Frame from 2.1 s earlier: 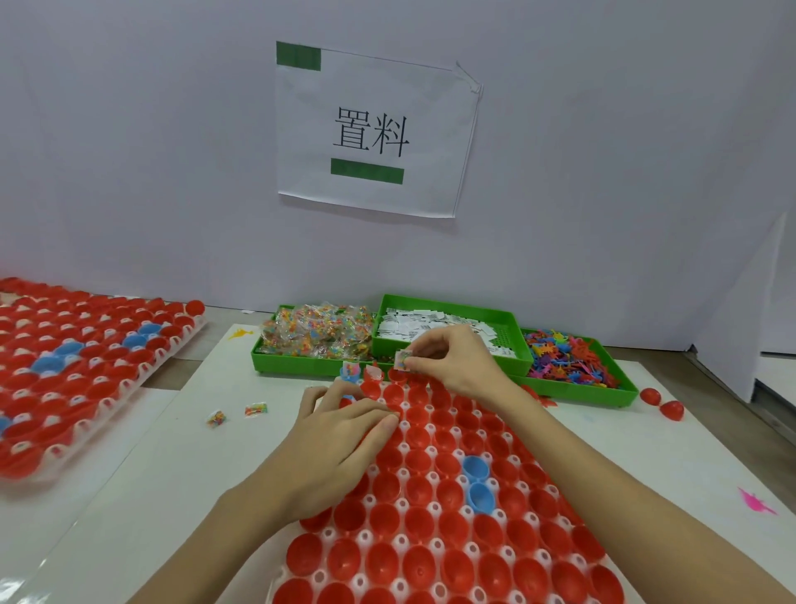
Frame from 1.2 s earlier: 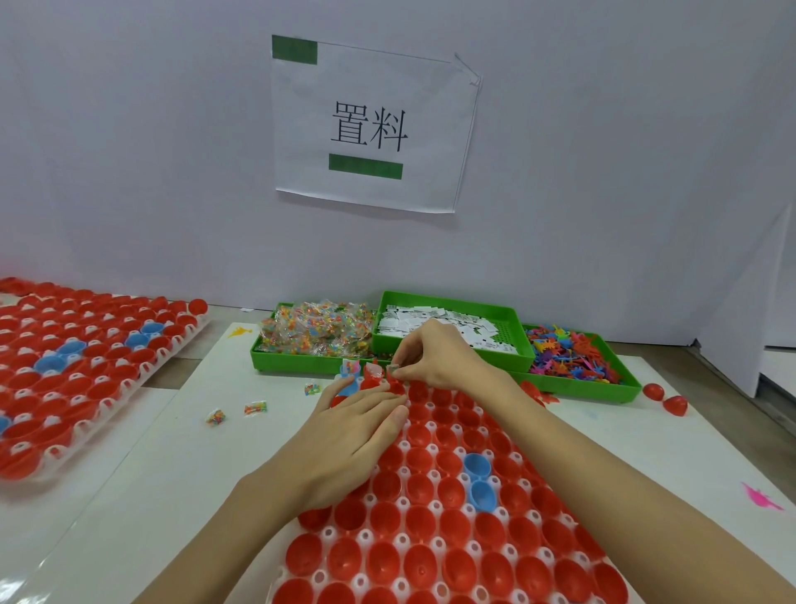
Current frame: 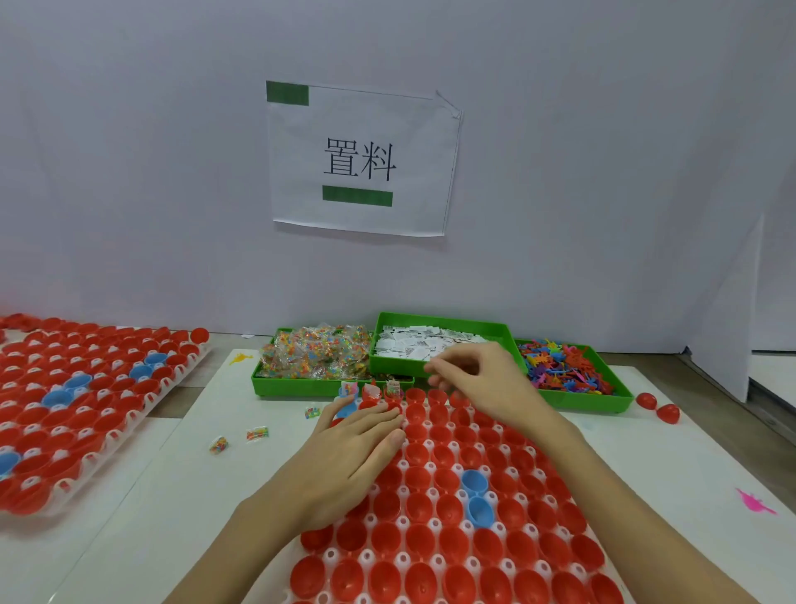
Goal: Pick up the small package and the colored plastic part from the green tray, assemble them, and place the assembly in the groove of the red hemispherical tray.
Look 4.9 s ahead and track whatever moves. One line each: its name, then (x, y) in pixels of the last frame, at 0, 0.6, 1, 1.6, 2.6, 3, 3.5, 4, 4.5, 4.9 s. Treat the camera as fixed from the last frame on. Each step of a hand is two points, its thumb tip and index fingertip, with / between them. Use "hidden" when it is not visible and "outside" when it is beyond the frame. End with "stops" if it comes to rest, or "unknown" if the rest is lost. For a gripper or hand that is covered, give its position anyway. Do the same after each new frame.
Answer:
small clear candy packet: hidden hidden (313, 344) (333, 336) (368, 426) (370, 429) (367, 422) (399, 445) (389, 445) (382, 443)
small white paper slip: hidden hidden hidden hidden hidden (461, 342) (468, 340) (400, 442) (388, 442) (381, 440)
left hand: (397, 431)/(412, 410) (292, 369)/(301, 344) (304, 373)/(299, 370) (327, 351)/(327, 344) (364, 441)/(367, 421) (364, 444)/(369, 425) (367, 433)/(361, 411) (396, 460)/(393, 432) (392, 459)/(397, 439) (385, 456)/(390, 436)
right hand: (435, 363)/(427, 370) (536, 377)/(517, 379) (534, 378)/(518, 382) (529, 383)/(514, 387) (443, 364)/(449, 361) (464, 342)/(464, 346) (470, 339)/(470, 339) (407, 446)/(406, 442) (546, 353)/(533, 345) (544, 360)/(534, 351)

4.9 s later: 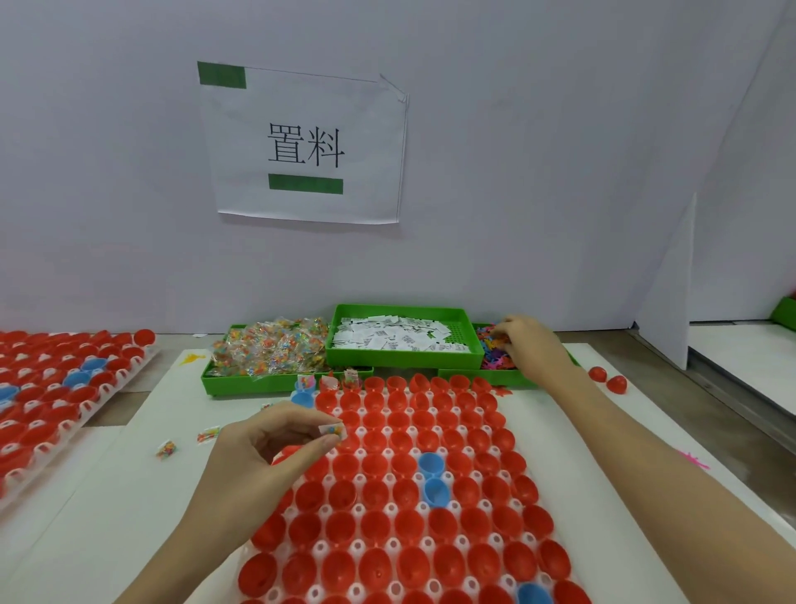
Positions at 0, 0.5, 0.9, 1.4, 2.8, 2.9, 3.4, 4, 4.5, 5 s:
small clear candy packet: (332, 431) (331, 430) (331, 429) (335, 427) (400, 403) (409, 393) (401, 379) (371, 378) stops
small white paper slip: (331, 428) (330, 427) (332, 428) (338, 427) (402, 398) (412, 389) (402, 376) (371, 376) hidden hidden
small orange plastic part: hidden (501, 332) (494, 319) (349, 417) hidden hidden hidden hidden hidden hidden
left hand: (336, 444)/(339, 424) (334, 442)/(336, 423) (335, 440)/(335, 409) (336, 440)/(327, 424) (364, 390)/(371, 373) (374, 398)/(386, 395) (378, 403)/(387, 410) (377, 412)/(385, 411) stops
right hand: (502, 341)/(493, 333) (506, 336)/(501, 331) (497, 319)/(496, 317) (350, 424)/(352, 413) (400, 404)/(401, 396) (408, 394)/(409, 387) (404, 378)/(398, 366) (376, 379)/(373, 375) stops

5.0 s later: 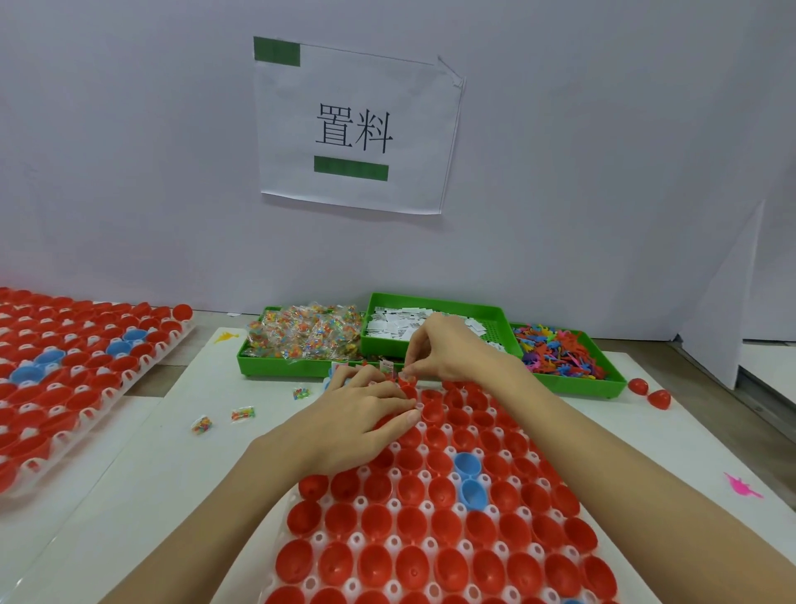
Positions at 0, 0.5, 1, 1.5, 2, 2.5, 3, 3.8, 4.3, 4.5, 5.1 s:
small clear candy packet: hidden hidden hidden hidden hidden (306, 341) (375, 343) (354, 393) (356, 400) (357, 400) (379, 410)
small white paper slip: hidden hidden hidden hidden hidden hidden hidden hidden (461, 330) (467, 325) (448, 393)
left hand: (416, 409)/(422, 403) (415, 405)/(420, 404) (418, 404)/(429, 403) (428, 413)/(439, 405) (308, 356)/(317, 341) (256, 370)/(293, 342) (371, 357)/(376, 342) (354, 407)/(353, 396) (359, 413)/(359, 404) (358, 414)/(359, 403) (380, 416)/(375, 406)
right hand: (405, 370)/(407, 368) (436, 399)/(426, 397) (431, 383)/(419, 377) (455, 372)/(431, 382) (506, 391)/(481, 395) (518, 396)/(495, 402) (518, 392)/(496, 398) (453, 341)/(456, 335) (457, 328)/(458, 329) (464, 324)/(462, 326) (453, 405)/(449, 393)

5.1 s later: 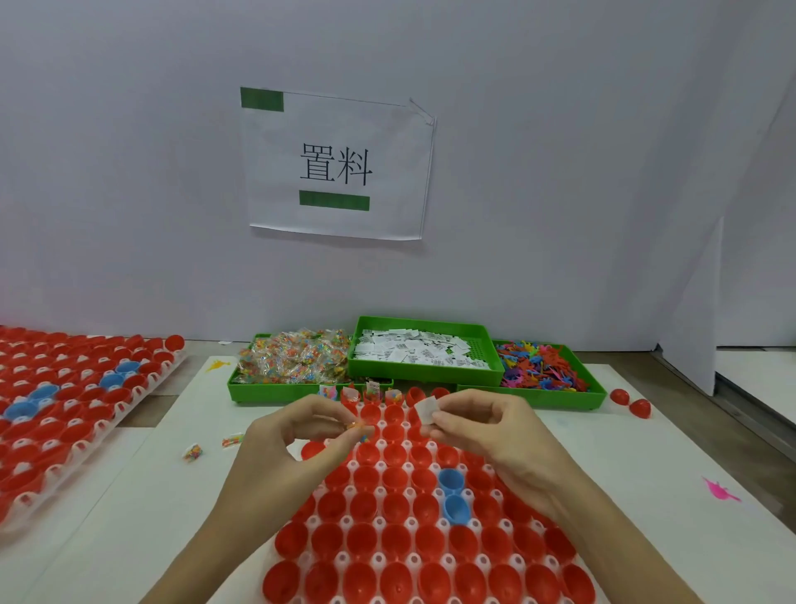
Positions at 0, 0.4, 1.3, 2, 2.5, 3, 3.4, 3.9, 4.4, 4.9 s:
small clear candy packet: (359, 428) (393, 444) (374, 442) (372, 439) (399, 461) (404, 456) (431, 451) (454, 397) (414, 391) (415, 393)
small white paper slip: (427, 410) (402, 439) (380, 446) (377, 441) (406, 465) (409, 456) (435, 450) (453, 396) (414, 390) hidden
small purple plastic part: hidden hidden hidden (516, 347) (408, 446) hidden hidden hidden hidden hidden
left hand: (361, 434)/(356, 425) (392, 456)/(389, 423) (371, 448)/(373, 438) (372, 445)/(376, 434) (403, 470)/(403, 446) (403, 467)/(398, 444) (428, 459)/(428, 435) (433, 448)/(428, 410) (433, 444)/(426, 411) (427, 444)/(426, 412)
right hand: (432, 420)/(428, 410) (411, 448)/(400, 434) (510, 374)/(508, 361) (522, 349)/(517, 345) (414, 451)/(409, 437) (410, 465)/(404, 453) (435, 461)/(429, 452) (455, 397)/(455, 392) (414, 392)/(416, 386) (413, 392)/(415, 386)

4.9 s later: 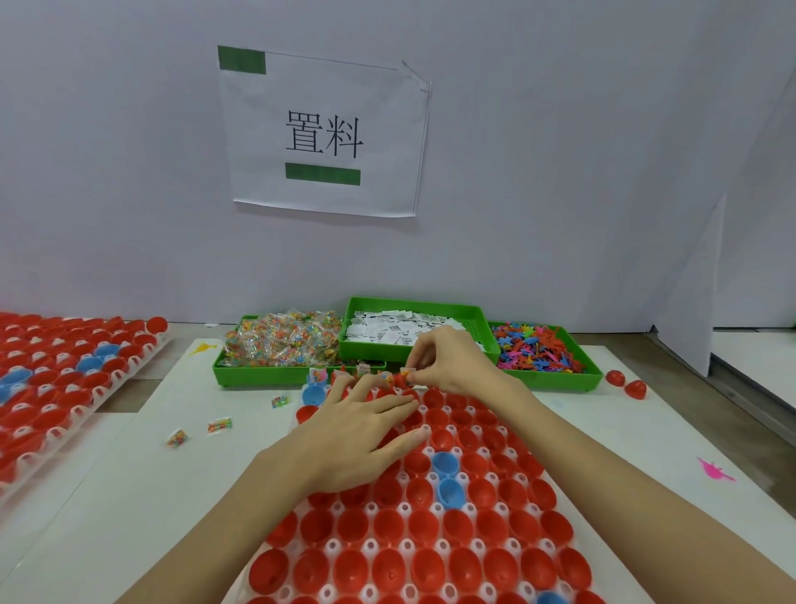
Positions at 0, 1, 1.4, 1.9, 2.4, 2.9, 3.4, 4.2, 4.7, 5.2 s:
left hand: (422, 429)/(420, 395) (421, 429)/(418, 399) (423, 431)/(418, 399) (423, 429)/(418, 400) (422, 430)/(418, 399) (424, 432)/(417, 400) (422, 433)/(418, 399) (421, 433)/(418, 400) (427, 426)/(421, 391) (272, 370)/(284, 354)
right hand: (407, 376)/(409, 370) (405, 380)/(406, 372) (409, 384)/(407, 373) (406, 374)/(412, 370) (399, 373)/(407, 371) (407, 370)/(406, 364) (413, 367)/(413, 366) (408, 380)/(411, 375) (431, 350)/(432, 362) (481, 372)/(471, 385)

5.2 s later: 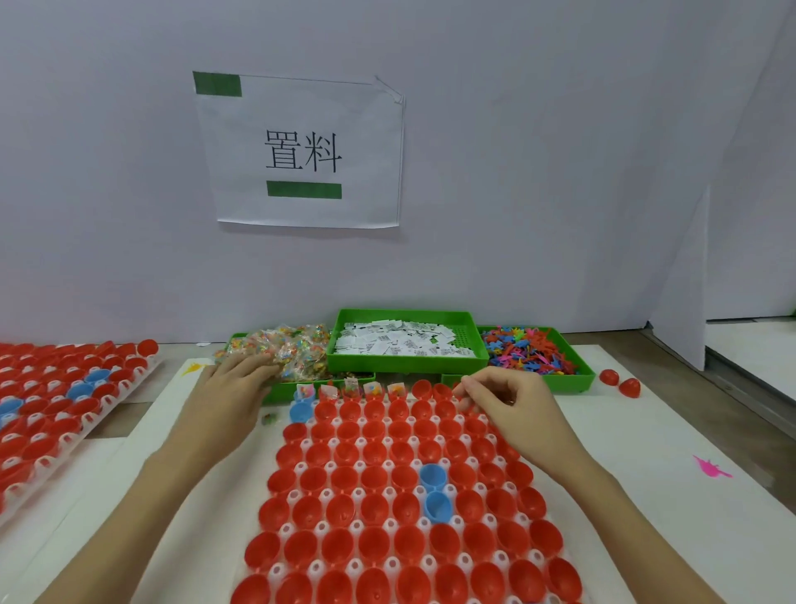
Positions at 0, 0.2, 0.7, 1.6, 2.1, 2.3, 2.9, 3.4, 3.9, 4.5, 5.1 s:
small clear candy packet: hidden hidden (274, 327) (301, 429) (302, 427) (297, 423) (330, 428) (347, 445) (328, 443) (329, 445) (353, 461)
small white paper slip: hidden hidden hidden hidden (419, 340) (417, 336) (386, 406) (347, 441) (329, 440) (331, 443) (353, 457)
small pink plastic part: hidden hidden hidden hidden hidden hidden hidden hidden hidden (507, 340) (374, 446)
left hand: (258, 388)/(271, 371) (258, 397)/(272, 385) (268, 337)/(271, 329) (296, 437)/(290, 425) (294, 433)/(290, 422) (290, 428)/(285, 412) (314, 432)/(307, 429) (343, 461)/(342, 427) (322, 448)/(326, 431) (324, 452)/(327, 436) (350, 475)/(347, 452)
right hand: (465, 380)/(455, 394) (469, 381)/(459, 396) (469, 379)/(461, 393) (421, 340)/(419, 335) (419, 338)/(418, 340) (419, 329)/(416, 326) (394, 407)/(393, 399) (367, 444)/(356, 436) (517, 356)/(510, 345) (511, 333)/(512, 336) (381, 447)/(378, 439)

